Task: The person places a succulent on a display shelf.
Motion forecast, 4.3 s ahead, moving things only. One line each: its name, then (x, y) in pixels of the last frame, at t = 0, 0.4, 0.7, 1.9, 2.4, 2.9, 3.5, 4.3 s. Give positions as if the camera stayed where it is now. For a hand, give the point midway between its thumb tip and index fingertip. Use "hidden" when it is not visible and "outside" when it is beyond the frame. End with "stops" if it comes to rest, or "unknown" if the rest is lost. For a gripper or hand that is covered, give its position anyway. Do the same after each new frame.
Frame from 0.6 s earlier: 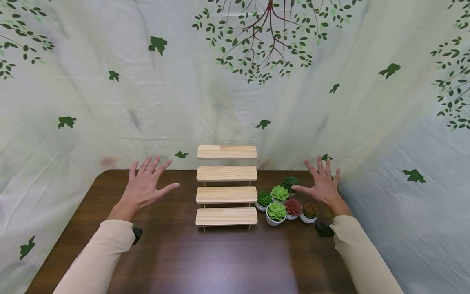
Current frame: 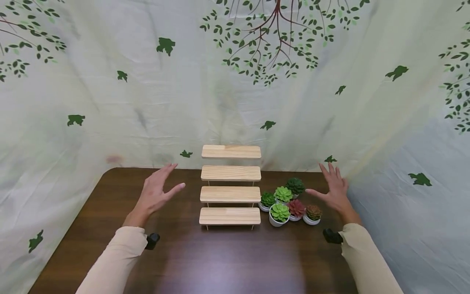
brown-green succulent in ribbed white pot: (312, 215) (312, 215) (312, 215) (313, 214) (312, 214) (313, 214) (317, 207) (307, 181)
left hand: (173, 175) (172, 180) (171, 186) (193, 218) stops
right hand: (307, 176) (317, 186) (316, 194) (305, 214) (305, 214) (304, 213) (310, 207) (300, 180)

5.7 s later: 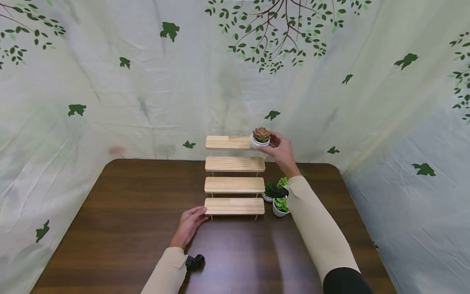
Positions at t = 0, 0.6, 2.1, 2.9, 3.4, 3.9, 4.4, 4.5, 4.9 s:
brown-green succulent in ribbed white pot: (261, 137) (239, 129) (213, 134) stops
right hand: (254, 138) (232, 131) (206, 135) (222, 134) (255, 142) (281, 159) (297, 178) (298, 182) (298, 194)

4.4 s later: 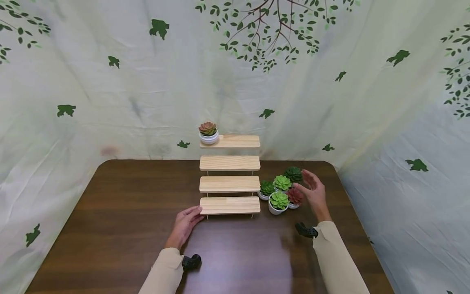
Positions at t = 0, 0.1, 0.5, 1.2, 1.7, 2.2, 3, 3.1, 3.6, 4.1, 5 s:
red succulent in white pot: (295, 198) (295, 198) (295, 198) (296, 198) (295, 198) (301, 193) (296, 170) (294, 168) (275, 155) (259, 140) (238, 132)
right hand: (293, 177) (294, 180) (293, 192) (287, 199) (287, 199) (294, 195) (289, 171) (287, 169) (269, 155) (253, 141) (232, 133)

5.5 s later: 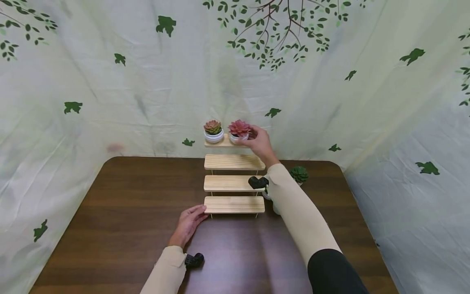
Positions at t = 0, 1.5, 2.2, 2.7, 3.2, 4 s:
right hand: (233, 133) (253, 136) (277, 166) (283, 187) (281, 197) (277, 202)

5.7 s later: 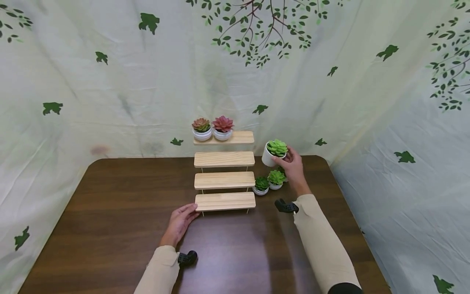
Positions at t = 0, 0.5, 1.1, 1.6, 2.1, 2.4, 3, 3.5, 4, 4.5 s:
light green succulent in tall white pot: (275, 152) (268, 140) (255, 128) (249, 126) stops
right hand: (269, 150) (262, 137) (250, 125) (243, 124) (241, 124) (242, 125) (265, 137) (280, 149) (286, 165) (283, 171)

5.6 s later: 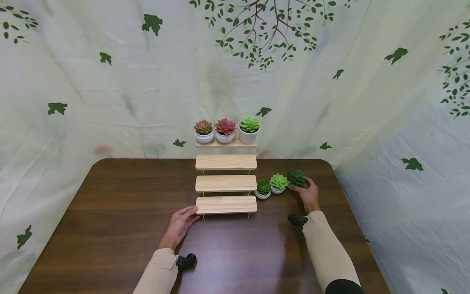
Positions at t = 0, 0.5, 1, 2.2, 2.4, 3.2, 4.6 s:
dark green succulent in white pot: (295, 179) (298, 177) (297, 168) (261, 155) (253, 155) (226, 152) (202, 154)
right hand: (290, 181) (294, 179) (292, 171) (257, 158) (251, 157) (224, 153) (203, 156)

